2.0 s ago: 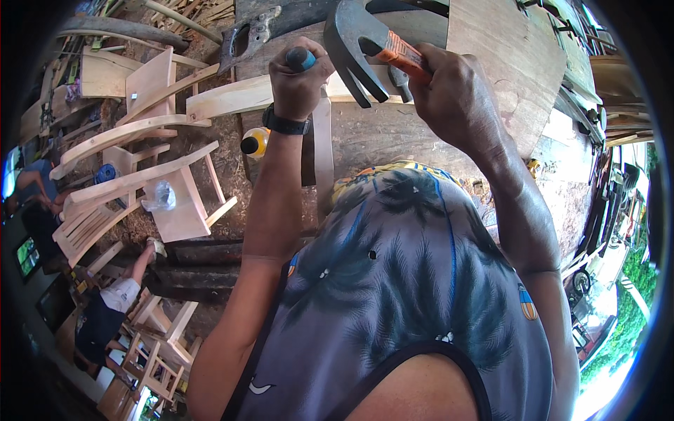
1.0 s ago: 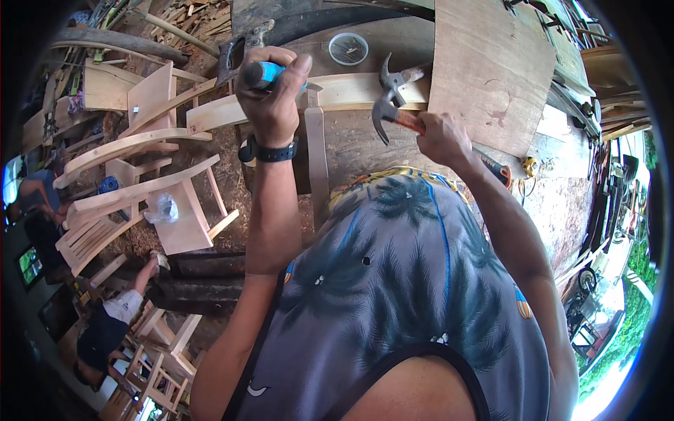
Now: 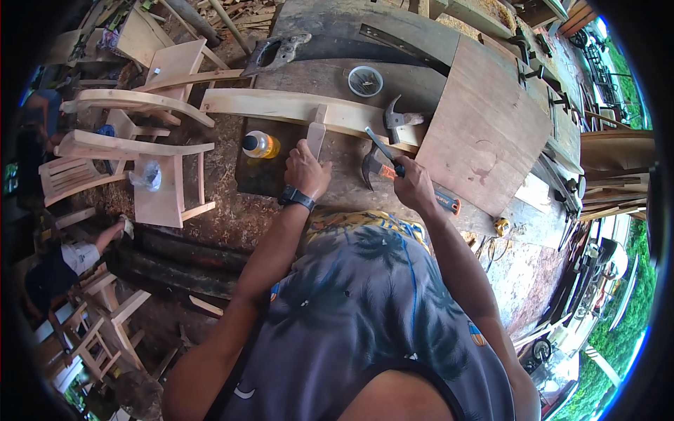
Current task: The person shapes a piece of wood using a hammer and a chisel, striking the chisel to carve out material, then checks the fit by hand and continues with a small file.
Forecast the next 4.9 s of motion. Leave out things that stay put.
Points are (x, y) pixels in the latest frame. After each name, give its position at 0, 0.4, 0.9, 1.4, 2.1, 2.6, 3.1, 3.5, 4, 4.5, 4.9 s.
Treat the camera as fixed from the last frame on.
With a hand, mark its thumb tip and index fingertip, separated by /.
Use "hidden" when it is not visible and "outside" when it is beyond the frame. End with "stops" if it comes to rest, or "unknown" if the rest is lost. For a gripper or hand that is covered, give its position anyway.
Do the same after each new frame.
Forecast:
orange-handled claw hammer: (398, 176) (398, 176) (398, 176) (398, 176) (398, 176) (398, 176) (398, 176) (398, 176) (398, 176) (398, 176) (395, 192)
blue-handled chisel: (394, 162) (426, 179) (419, 176) (419, 176) (419, 176) (419, 176) (419, 176) (420, 180) (425, 181) (383, 83) (361, 80)
wooden rail with tenon: (312, 153) (307, 179) (354, 245) (409, 316) (402, 280) (344, 207) (335, 188) (337, 184) stops
left hand: (323, 157)/(304, 139) (313, 156)/(310, 140) (349, 224)/(321, 183) (415, 286)/(392, 297) (402, 240)/(372, 228) (350, 165)/(334, 151) (356, 152)/(340, 147) (357, 152)/(337, 141) (401, 179)/(410, 160) (404, 105)/(400, 97) (380, 98)/(370, 88)
right hand: (401, 171)/(394, 157) (406, 180)/(406, 163) (357, 253)/(354, 224) (388, 292)/(378, 285) (389, 283)/(369, 275) (341, 238)/(329, 231) (339, 227)/(345, 220) (435, 194)/(434, 174) (440, 189)/(439, 178) (431, 180)/(428, 159) (405, 199)/(404, 196)

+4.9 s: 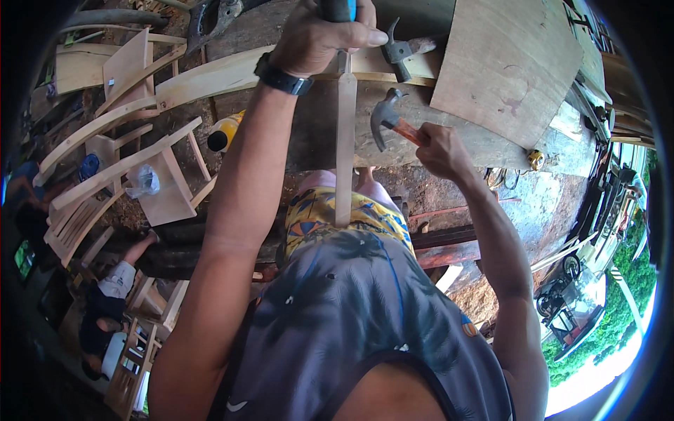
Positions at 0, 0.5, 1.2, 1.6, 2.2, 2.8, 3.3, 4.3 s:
orange-handled claw hammer: (415, 136) (475, 149) (473, 151) (496, 117) (417, 84) (410, 90) (480, 92) (484, 74)
blue-handled chisel: (339, 13) (350, 27) (349, 27) (332, 28) hidden hidden (339, 30) (336, 41)
left hand: (376, 34)/(357, 22) (384, 54)/(365, 41) (381, 55)/(366, 41) (363, 64)/(346, 49) (356, 79)/(366, 44) (364, 52)/(366, 45) (378, 56)/(361, 48) (369, 66)/(359, 56)
right hand: (427, 142)/(426, 138) (459, 154)/(461, 149) (456, 159)/(457, 154) (465, 119)/(471, 94) (437, 109)/(442, 88) (441, 113)/(444, 99) (477, 118)/(485, 97) (475, 105)/(486, 78)

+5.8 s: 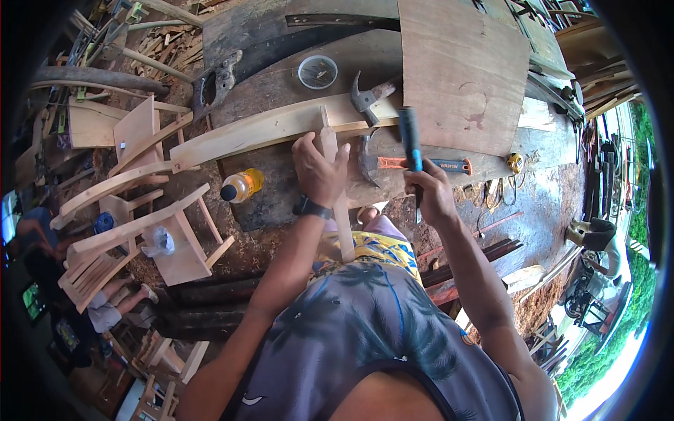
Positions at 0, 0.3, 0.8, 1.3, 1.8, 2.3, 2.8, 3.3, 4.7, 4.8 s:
blue-handled chisel: (414, 158) (422, 174) (480, 223) (498, 231) (536, 289) (508, 285) (495, 274) (491, 274) (485, 294) (486, 284)
wooden rail with tenon: (337, 187) (336, 189) (380, 211) (390, 210) (421, 197) (432, 216) (441, 234) (446, 245) (461, 263) (469, 260)
left hand: (348, 140)/(317, 127) (335, 135)/(318, 123) (376, 160)/(361, 142) (390, 178)/(388, 170) (432, 191)/(418, 170) (439, 223)/(435, 199) (445, 235)/(441, 221) (452, 253)/(451, 237) (468, 287)/(471, 266) (473, 281)/(476, 260)
right hand: (408, 172)/(402, 163) (404, 187)/(409, 183) (470, 240)/(466, 202) (488, 258)/(487, 214) (553, 302)/(530, 269) (518, 299)/(502, 265) (494, 275)/(487, 243) (495, 275)/(482, 246) (482, 282)/(479, 280) (480, 276)/(477, 274)

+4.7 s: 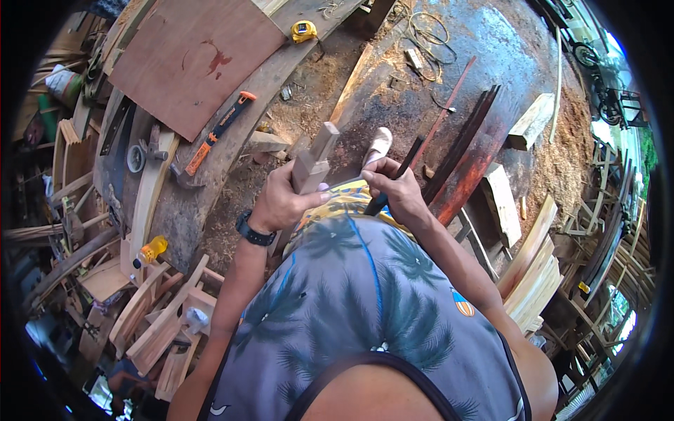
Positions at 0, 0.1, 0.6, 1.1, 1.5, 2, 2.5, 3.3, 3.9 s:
blue-handled chisel: (392, 181) (402, 166) (497, 100) (510, 60) (496, 18) outside outside outside hidden
wooden rail with tenon: (305, 179) (332, 163) (455, 101) (477, 60) outside outside outside outside outside
left hand: (329, 197)/(324, 171) (348, 182)/(339, 156) (460, 121)/(440, 104) (481, 74)/(467, 64) outside outside outside outside unknown
right hand: (365, 173)/(368, 173) (379, 165)/(378, 165) (480, 105)/(474, 87) (498, 60)/(491, 51) (491, 20)/(487, 15) outside outside outside unknown

